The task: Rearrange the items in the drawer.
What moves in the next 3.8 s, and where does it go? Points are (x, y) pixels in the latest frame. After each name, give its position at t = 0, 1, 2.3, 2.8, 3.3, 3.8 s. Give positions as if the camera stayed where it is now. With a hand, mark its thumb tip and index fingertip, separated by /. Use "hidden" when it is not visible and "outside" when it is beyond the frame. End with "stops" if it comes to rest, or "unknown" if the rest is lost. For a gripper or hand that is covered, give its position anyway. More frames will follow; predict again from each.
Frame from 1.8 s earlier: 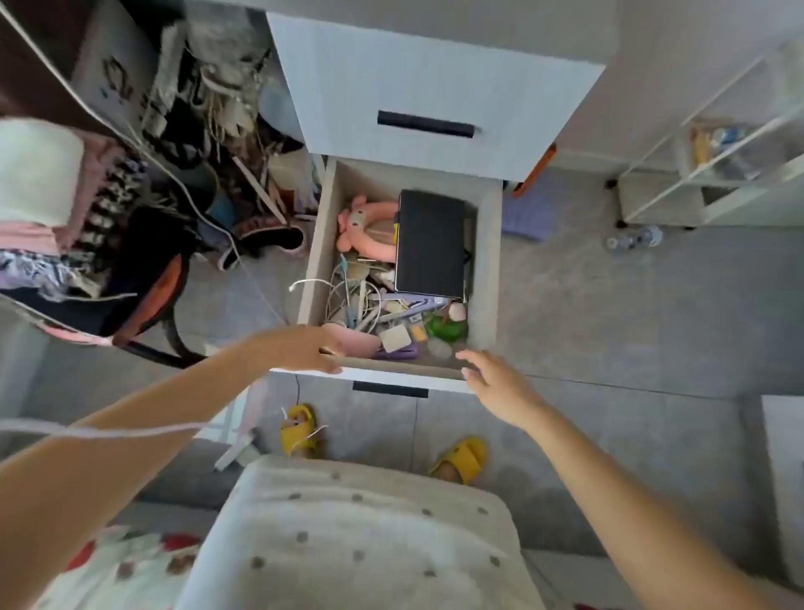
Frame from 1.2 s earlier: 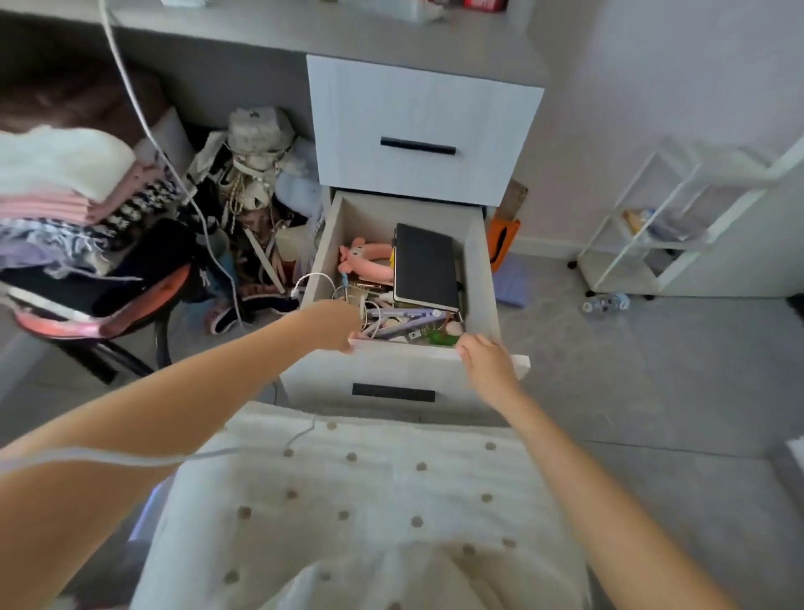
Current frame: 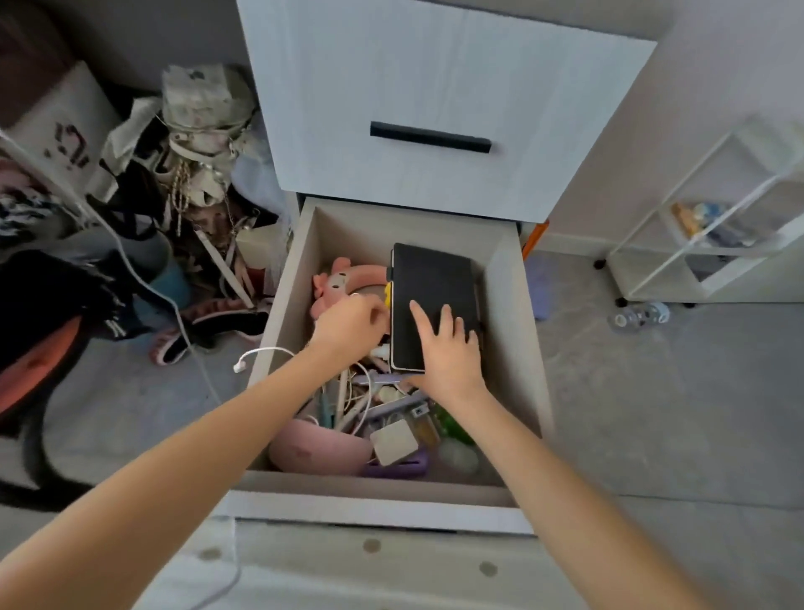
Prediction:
black notebook with gold deer: (433, 302) (500, 263) (521, 258) (524, 260) (507, 263) (444, 295)
pink plush character headband: (342, 284) (345, 297) (390, 375) (420, 377) (375, 382) (375, 382)
black smartphone: hidden (451, 311) (467, 322) (458, 334) (472, 384) (387, 430)
yellow rubber duck: (387, 296) (383, 292) (374, 427) stops
left hand: (381, 312)/(386, 318) (445, 337)/(422, 313) (463, 306)/(469, 295) (445, 334)/(453, 330) (433, 366)/(449, 374) (374, 412)/(397, 417)
right hand: (404, 377)/(419, 298) (541, 280)/(563, 254) (582, 280)/(616, 256) (582, 279)/(623, 253) (559, 271)/(582, 248) (500, 292)/(510, 292)

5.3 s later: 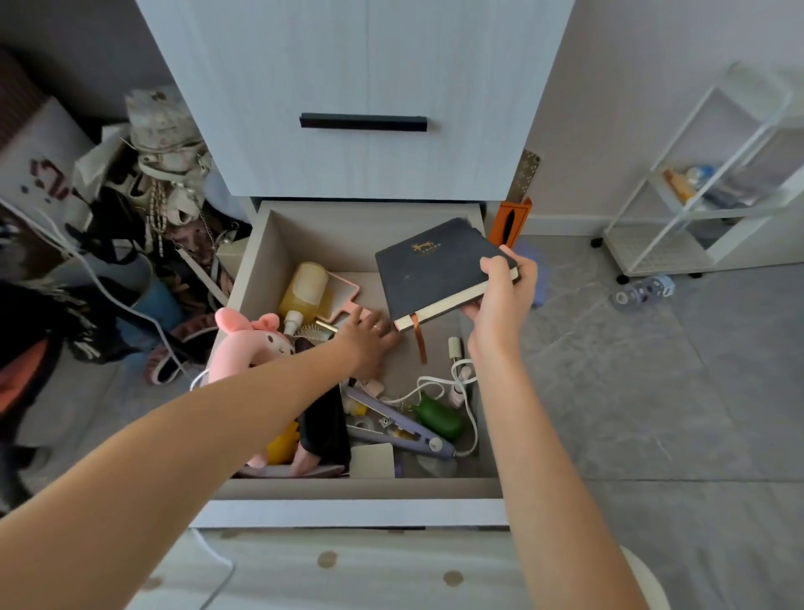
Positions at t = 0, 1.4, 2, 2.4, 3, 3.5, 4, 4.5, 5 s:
black notebook with gold deer: (440, 270) (407, 303) (416, 312) (417, 316) (419, 319) (419, 318) (393, 322) stops
pink plush character headband: (247, 358) (247, 358) (247, 358) (247, 358) (247, 358) (247, 358) (247, 358) (197, 424) (172, 419)
black smartphone: (324, 415) (324, 415) (324, 415) (324, 415) (324, 415) (324, 415) (324, 415) (305, 397) (403, 295)
lavender hair straightener: (402, 426) (414, 450) (400, 431) stops
left hand: (377, 362)/(394, 326) (414, 408)/(437, 402) (365, 377)/(379, 377) (373, 366)/(370, 337) (368, 370)/(359, 352) (394, 370)/(379, 312) (334, 306)/(347, 296) (280, 346)/(294, 315) (274, 346)/(295, 315)
right hand: (479, 261)/(493, 248) (431, 305)/(446, 285) (436, 361)/(440, 318) (416, 372)/(412, 326) (430, 361)/(422, 324) (448, 389)/(416, 353) (379, 353)/(377, 348) (314, 443)/(323, 369) (418, 304)/(426, 294)

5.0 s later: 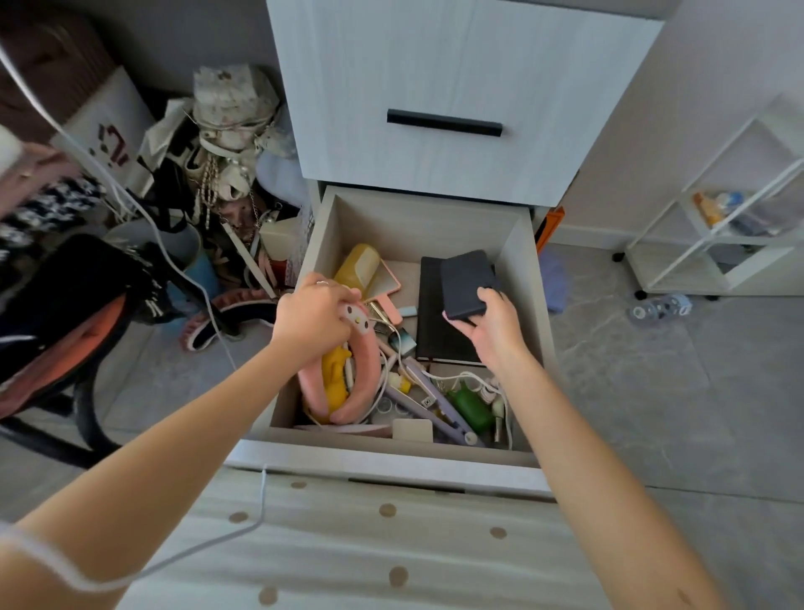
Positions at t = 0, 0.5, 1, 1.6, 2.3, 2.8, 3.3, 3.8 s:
black smartphone: (467, 283) (468, 313) (474, 309) (479, 293) (481, 307) stops
pink hand mirror: (382, 285) (382, 285) (382, 285) (382, 285) (383, 281) (468, 247) (476, 279) (475, 276)
right hand: (473, 293)/(476, 285) (472, 360)/(487, 309) (439, 360)/(448, 325) (436, 328)/(436, 296) (388, 310)/(394, 315) (496, 278)/(485, 234) (488, 324)/(482, 322) (447, 313)/(449, 282)

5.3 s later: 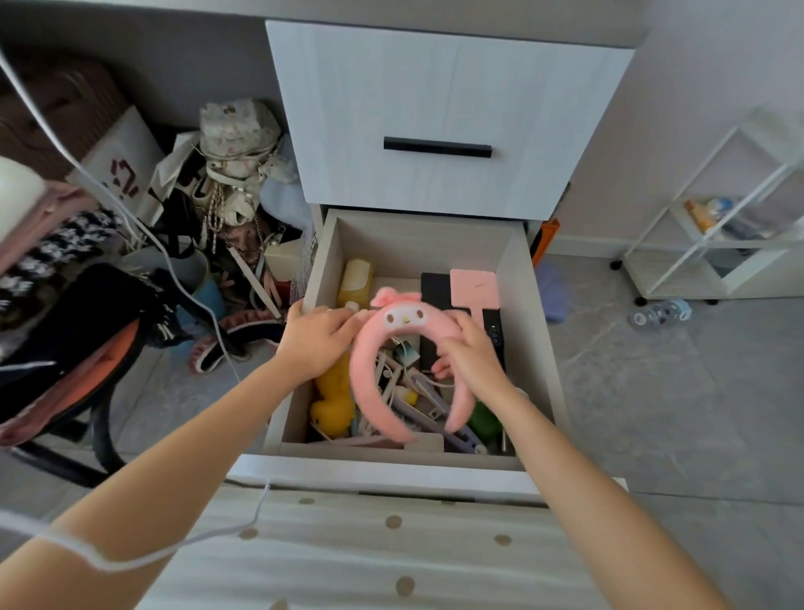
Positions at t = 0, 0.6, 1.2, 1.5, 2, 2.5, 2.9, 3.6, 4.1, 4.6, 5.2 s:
pink plush character headband: (407, 346) (485, 270) (508, 261) (524, 276) (521, 260) (503, 270) (434, 261) (375, 308) (374, 308) (366, 286) (365, 293)
yellow spray bottle: (356, 283) (360, 274) (398, 289) (479, 378) (446, 370) stops
small blue bottle with gold tube: (405, 354) (405, 354) (405, 354) hidden hidden hidden (419, 375) hidden hidden hidden hidden
left hand: (364, 310)/(359, 328) (387, 312)/(367, 270) (410, 304)/(390, 281) (468, 405)/(470, 369) (443, 336)/(402, 319) (445, 367)/(408, 343) (428, 392)/(422, 363) (409, 407)/(433, 366) (406, 411)/(433, 365) (401, 411)/(431, 368) (398, 410)/(429, 367)
right hand: (437, 337)/(437, 317) (504, 297)/(542, 271) (525, 284)/(563, 262) (539, 294)/(576, 276) (547, 280)/(571, 266) (532, 284)/(554, 267) (455, 253)/(464, 245) (372, 333)/(407, 273) (371, 352)/(389, 279) (367, 327)/(381, 255) (365, 331)/(371, 262)

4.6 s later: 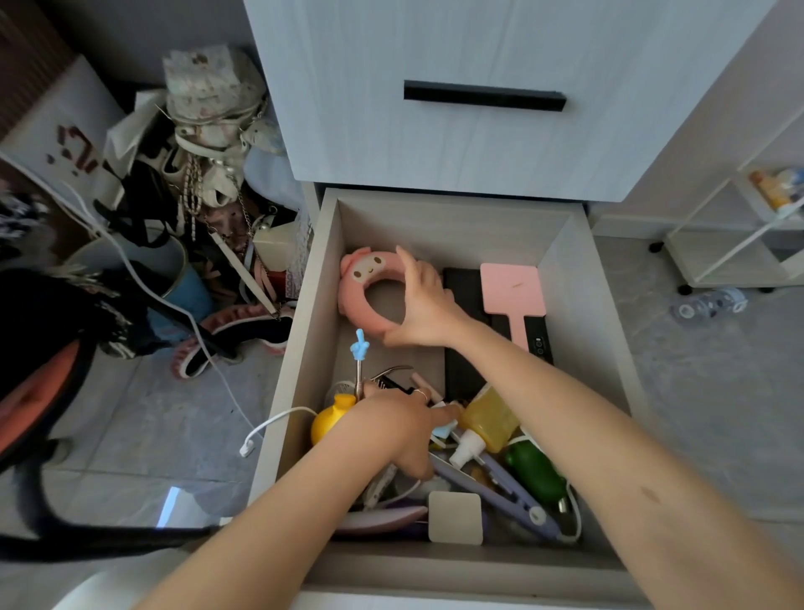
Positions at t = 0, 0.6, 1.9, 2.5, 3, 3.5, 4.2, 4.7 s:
pink plush character headband: (377, 292) (375, 299) (387, 306) (383, 308) (383, 305) (386, 312) stops
yellow spray bottle: (489, 421) (489, 421) (489, 421) (489, 421) (489, 421) (483, 429) (430, 284) (394, 281)
left hand: (428, 466)/(463, 400) (423, 463)/(461, 399) (419, 458)/(457, 398) (416, 454)/(452, 398) (411, 454)/(458, 397) (462, 417)/(444, 392) (456, 402)/(423, 370) (451, 402)/(420, 367)
right hand: (378, 342)/(395, 247) (375, 344)/(382, 256) (360, 335)/(357, 274) (372, 343)/(399, 284) (384, 348)/(399, 283) (507, 410)/(456, 384) (418, 300)/(432, 270) (404, 311)/(422, 243)

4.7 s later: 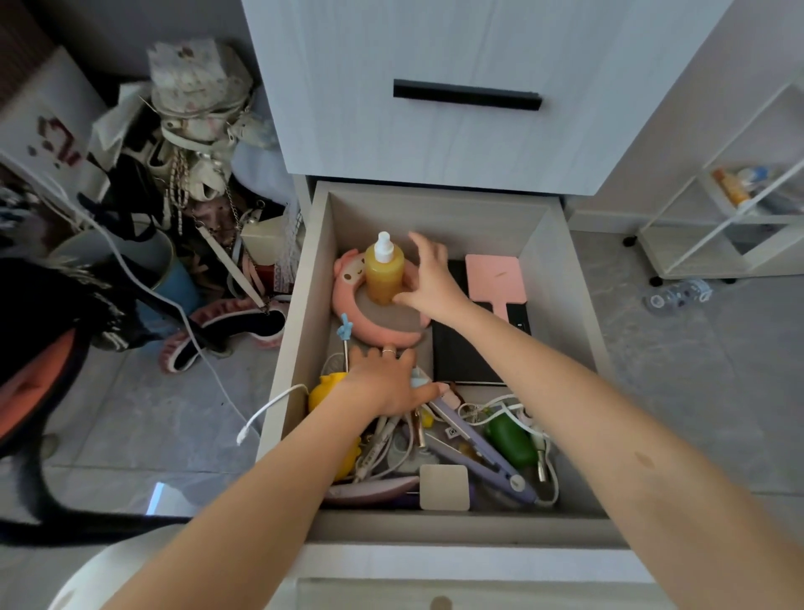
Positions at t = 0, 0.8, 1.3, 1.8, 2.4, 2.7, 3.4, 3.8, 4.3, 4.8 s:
small blue bottle with gold tube: hidden hidden hidden hidden hidden hidden (413, 382) (429, 365) (427, 344) (395, 297)
left hand: (440, 383)/(409, 353) (444, 387)/(413, 356) (441, 385)/(408, 367) (441, 389)/(410, 370) (439, 388)/(414, 355) (439, 388)/(411, 361) (416, 400)/(420, 377) (433, 383)/(448, 351) (444, 340)/(442, 337) (391, 267)/(392, 287)
right hand: (393, 300)/(410, 235) (415, 324)/(407, 306) (427, 307)/(420, 298) (429, 314)/(422, 277) (380, 301)/(366, 296) (399, 311)/(376, 304) (512, 415)/(481, 407) (512, 399)/(484, 396) (494, 452)/(502, 401) (498, 464)/(506, 424)

